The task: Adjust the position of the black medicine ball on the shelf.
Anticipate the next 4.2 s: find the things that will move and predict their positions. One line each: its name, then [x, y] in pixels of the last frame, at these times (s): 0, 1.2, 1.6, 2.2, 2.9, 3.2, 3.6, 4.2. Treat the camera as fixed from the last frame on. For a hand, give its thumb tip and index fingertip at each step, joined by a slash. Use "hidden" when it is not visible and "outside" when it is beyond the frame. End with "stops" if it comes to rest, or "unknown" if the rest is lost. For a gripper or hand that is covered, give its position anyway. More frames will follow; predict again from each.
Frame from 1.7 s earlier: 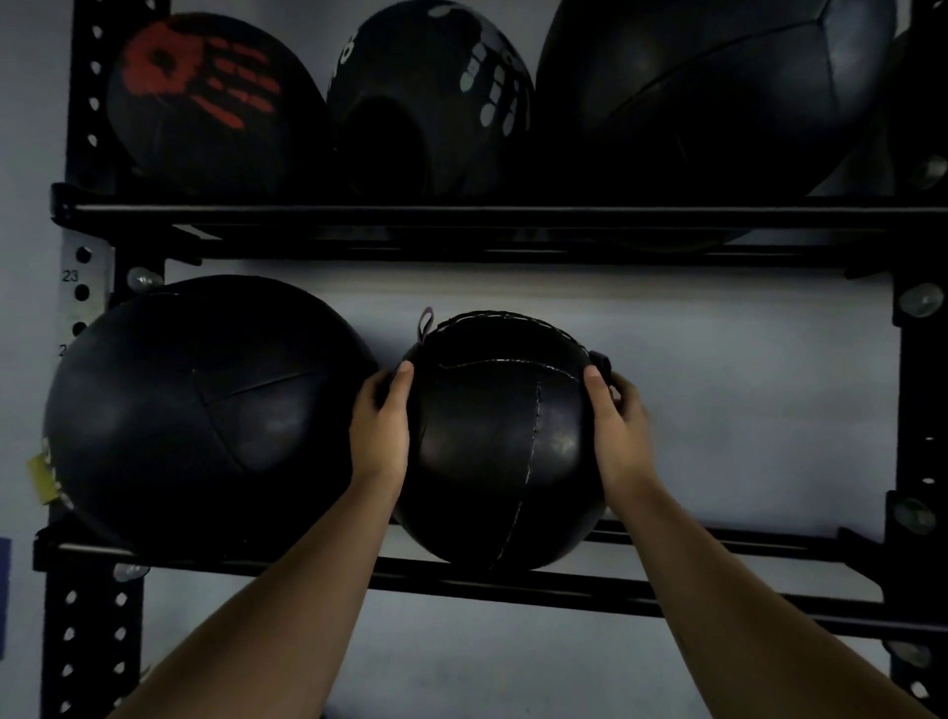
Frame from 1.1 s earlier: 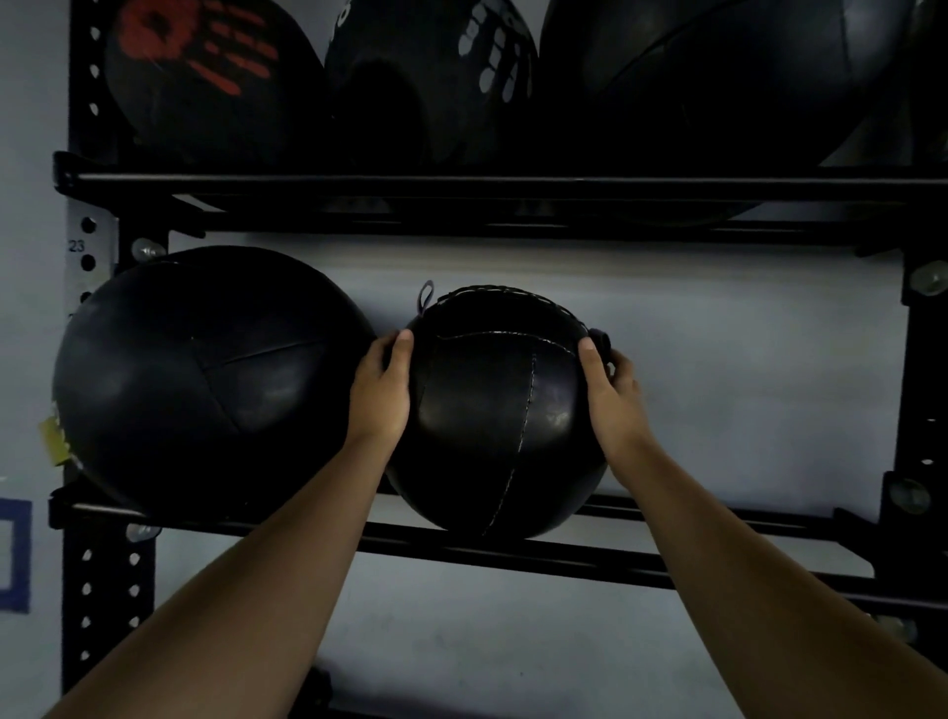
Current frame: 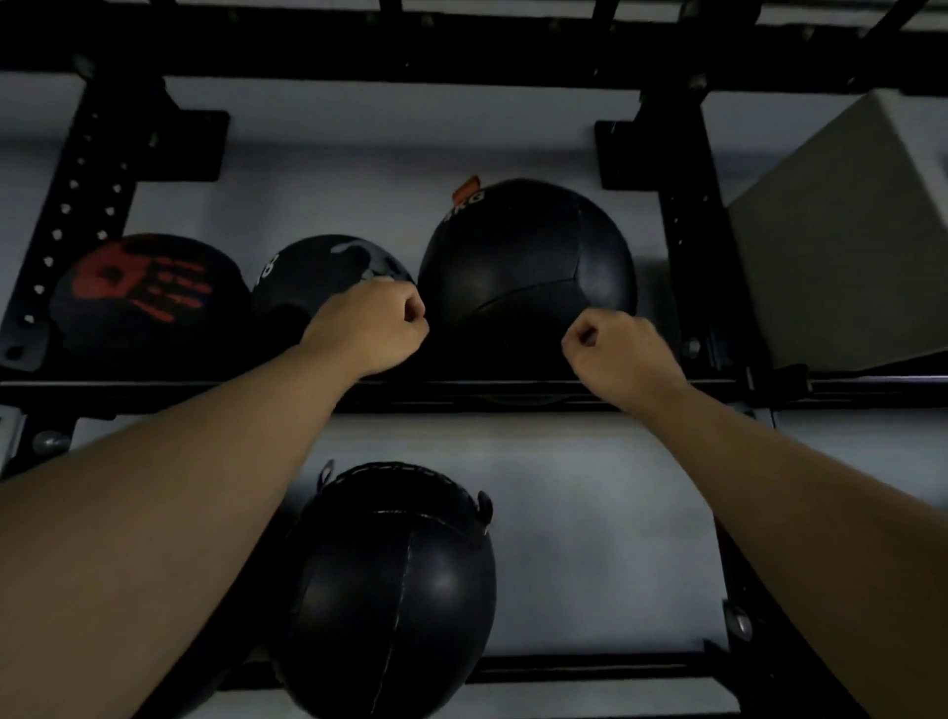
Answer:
black 4KG medicine ball with orange tag: [527, 285] [522, 297] [529, 292] [559, 247] [637, 242] [636, 276] [686, 326] [715, 460]
left hand: [426, 318]/[423, 312] [484, 207]/[443, 226] [486, 211]/[449, 224] [515, 170]/[470, 169] [562, 108]/[518, 130] [556, 164]/[507, 181] [597, 203]/[533, 216] [591, 344]/[532, 345]
right hand: [571, 338]/[567, 348] [612, 211]/[614, 228] [617, 215]/[615, 225] [675, 178]/[684, 173] [824, 108]/[810, 127] [837, 166]/[819, 176] [931, 211]/[872, 218] [939, 346]/[870, 332]

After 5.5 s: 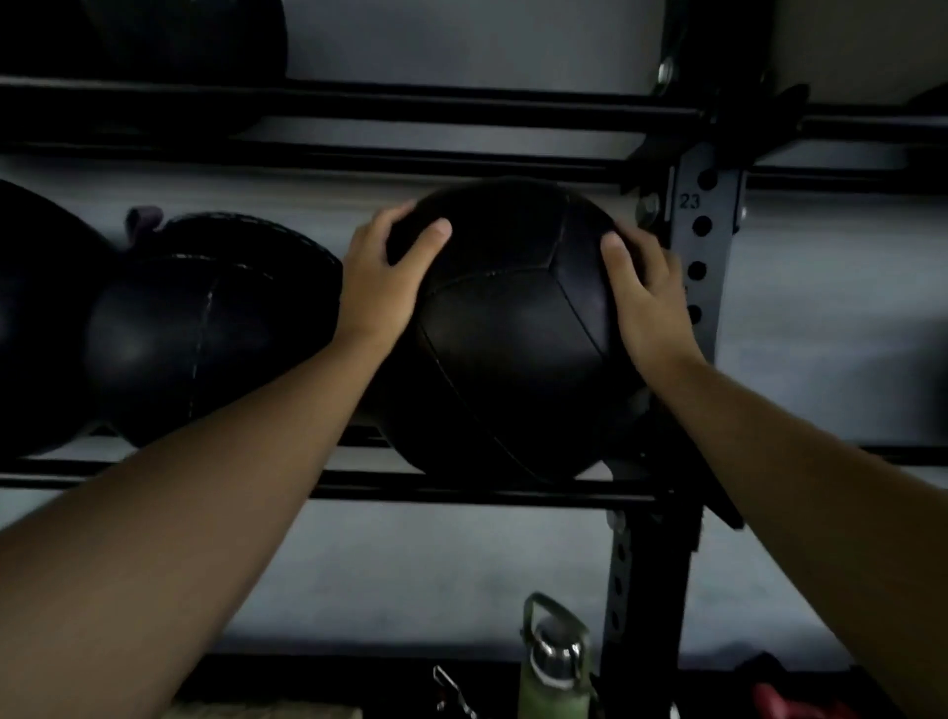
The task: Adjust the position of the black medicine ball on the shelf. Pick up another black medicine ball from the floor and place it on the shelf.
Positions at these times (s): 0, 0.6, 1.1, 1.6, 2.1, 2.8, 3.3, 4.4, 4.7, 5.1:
black 4KG medicine ball with orange tag: [511, 332] [527, 300] stops
left hand: [449, 222]/[428, 213] [657, 689]/[677, 637] unknown
right hand: [612, 234]/[617, 216] [770, 655]/[759, 645] unknown

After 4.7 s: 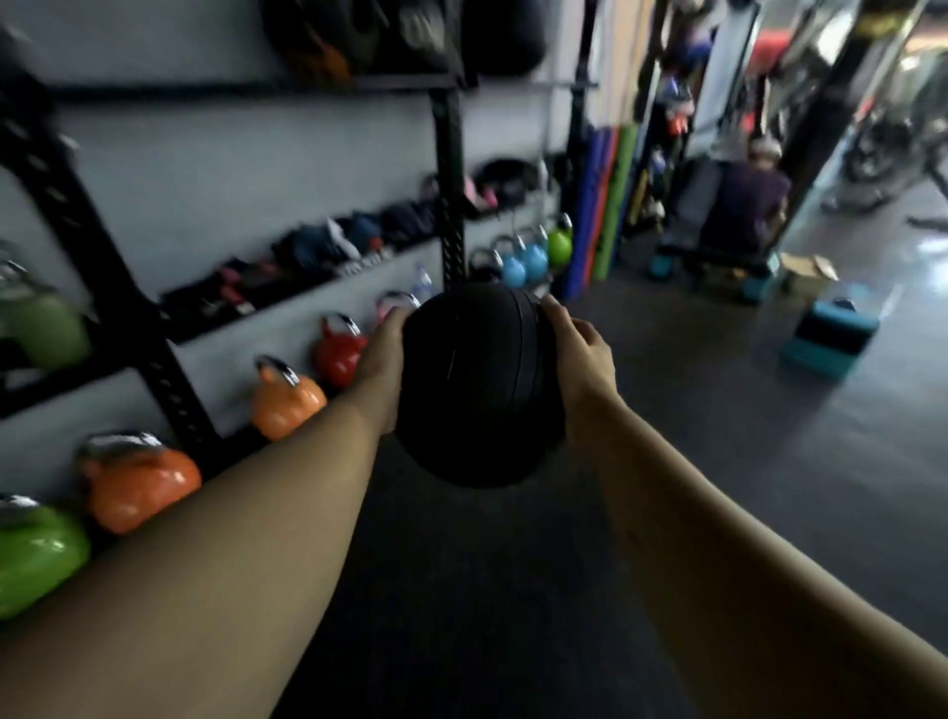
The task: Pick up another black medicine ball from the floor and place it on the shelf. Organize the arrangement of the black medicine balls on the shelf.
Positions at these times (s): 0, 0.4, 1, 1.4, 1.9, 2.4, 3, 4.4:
small black rubber slam ball: [480, 385] outside hidden hidden outside outside outside outside
left hand: [413, 301]/[439, 313] outside unknown
right hand: [530, 283]/[524, 308] outside unknown

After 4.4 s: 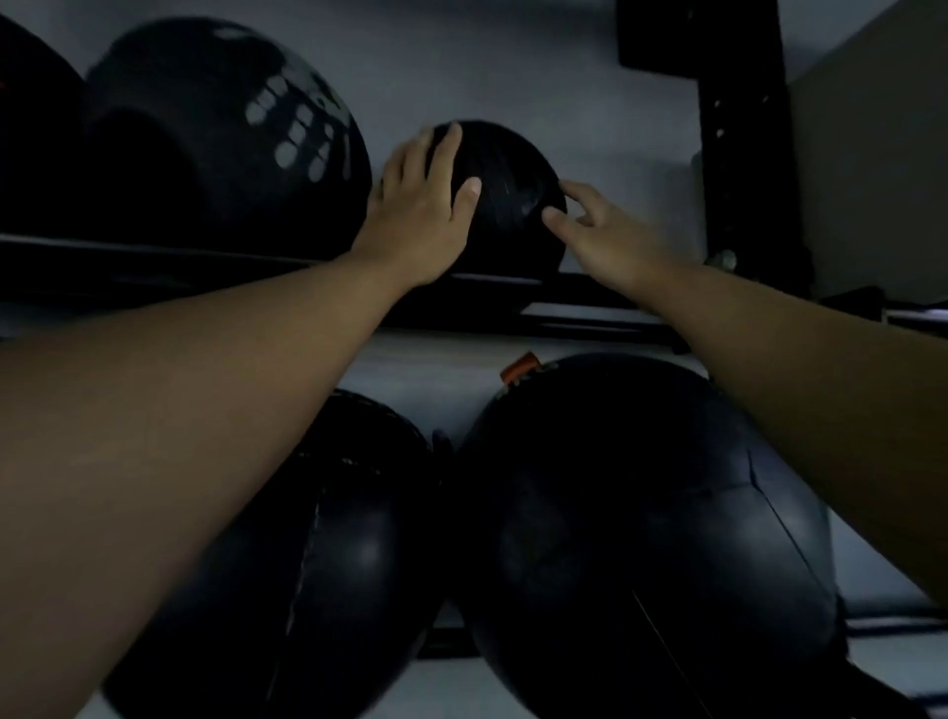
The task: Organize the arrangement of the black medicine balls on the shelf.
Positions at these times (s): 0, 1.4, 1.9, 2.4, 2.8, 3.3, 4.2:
small black medicine ball with white stitching: [289, 563] [289, 563] [265, 578] [250, 568] [244, 559] stops
black 4KG medicine ball with orange tag: [644, 549] [592, 517] [610, 499] stops
left hand: [477, 191]/[449, 134] [612, 400]/[556, 363] [283, 398]/[290, 371] [224, 465]/[245, 398] [208, 456]/[231, 395] outside outside
right hand: [545, 218]/[556, 190] [706, 376]/[687, 375] [363, 364]/[382, 365] [307, 416]/[365, 404] [292, 412]/[351, 398] [48, 357]/[140, 338] outside

